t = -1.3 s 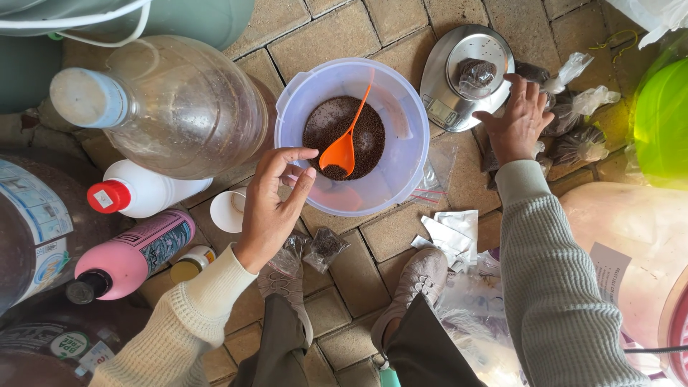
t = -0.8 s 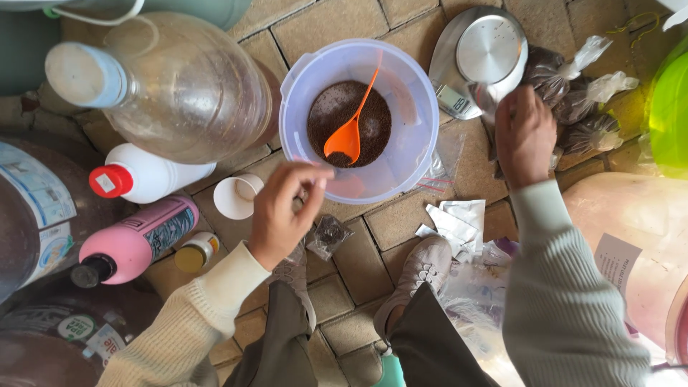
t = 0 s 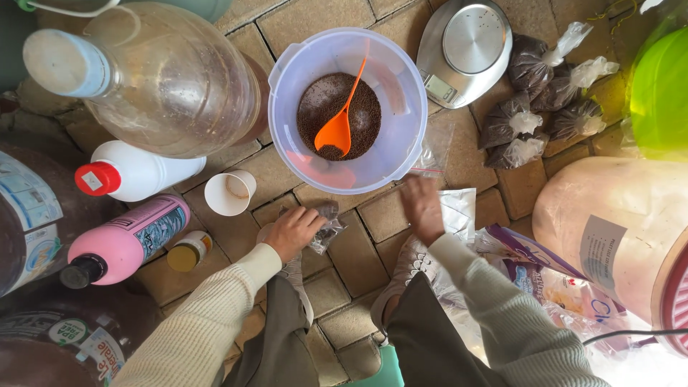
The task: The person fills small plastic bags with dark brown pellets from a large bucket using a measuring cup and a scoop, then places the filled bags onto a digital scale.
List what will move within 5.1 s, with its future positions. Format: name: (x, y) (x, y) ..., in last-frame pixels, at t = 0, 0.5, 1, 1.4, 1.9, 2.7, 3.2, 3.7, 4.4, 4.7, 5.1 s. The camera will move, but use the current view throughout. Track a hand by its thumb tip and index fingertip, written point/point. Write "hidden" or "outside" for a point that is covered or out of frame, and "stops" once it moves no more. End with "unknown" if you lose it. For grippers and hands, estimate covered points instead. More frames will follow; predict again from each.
small clear bag of brown pellets: (325, 218) (316, 219) (301, 221) stops
empty clear zip bag: (434, 148) (434, 148) (431, 160) (360, 214) (387, 216) (380, 218) (374, 210) (361, 211) (348, 218) (340, 208) (355, 224)
left hand: (309, 229)/(320, 220) (323, 247)/(327, 231) (311, 203)/(314, 196) (373, 242)/(372, 212) (373, 233)/(376, 224) (375, 244)/(379, 236) (375, 244)/(369, 215) (358, 232)/(358, 223) (347, 237)/(346, 229) (329, 205)/(334, 213) (331, 212)/(336, 234)
right hand: (403, 197)/(400, 183) (419, 181)/(423, 171) (433, 176)/(436, 171) (380, 225)/(376, 224) (376, 228)/(376, 229) (380, 237)/(379, 238) (374, 225)/(373, 226) (368, 228)/(366, 230) (361, 226)/(364, 223) (358, 218)/(355, 211) (379, 214)/(372, 230)

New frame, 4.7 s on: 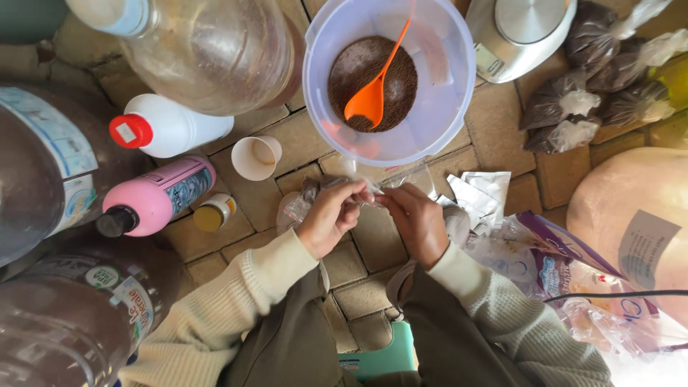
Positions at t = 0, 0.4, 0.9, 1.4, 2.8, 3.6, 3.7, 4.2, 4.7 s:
empty clear zip bag: (368, 188) (384, 205) (404, 173) (408, 4) (352, 42) (441, 86) (449, 87) (486, 85) (387, 13)
orange plastic scoop: (368, 100) (368, 100) (368, 100) (368, 100) (370, 105) (372, 100) (372, 100) (373, 97) (437, 98)
translucent lavender bucket: (389, 78) (389, 78) (389, 78) (389, 78) (389, 78) (424, 122) (425, 124) (434, 117) (416, 81)
left hand: (357, 184)/(361, 193) (359, 190)/(362, 213) (397, 174)/(379, 168) (381, 37)/(385, 16) (379, 58)/outside (465, 102)/(457, 22) (470, 101)/(467, 27) (499, 106)/(506, 25) (425, 36)/outside
right hand: (386, 200)/(383, 192) (409, 197)/(400, 213) (407, 178)/(417, 179) (415, 19)/(461, 13) (393, 66)/(386, 48) (423, 122)/(425, 99) (437, 118)/(444, 93) (431, 115)/(432, 100) (491, 122)/(474, 118)

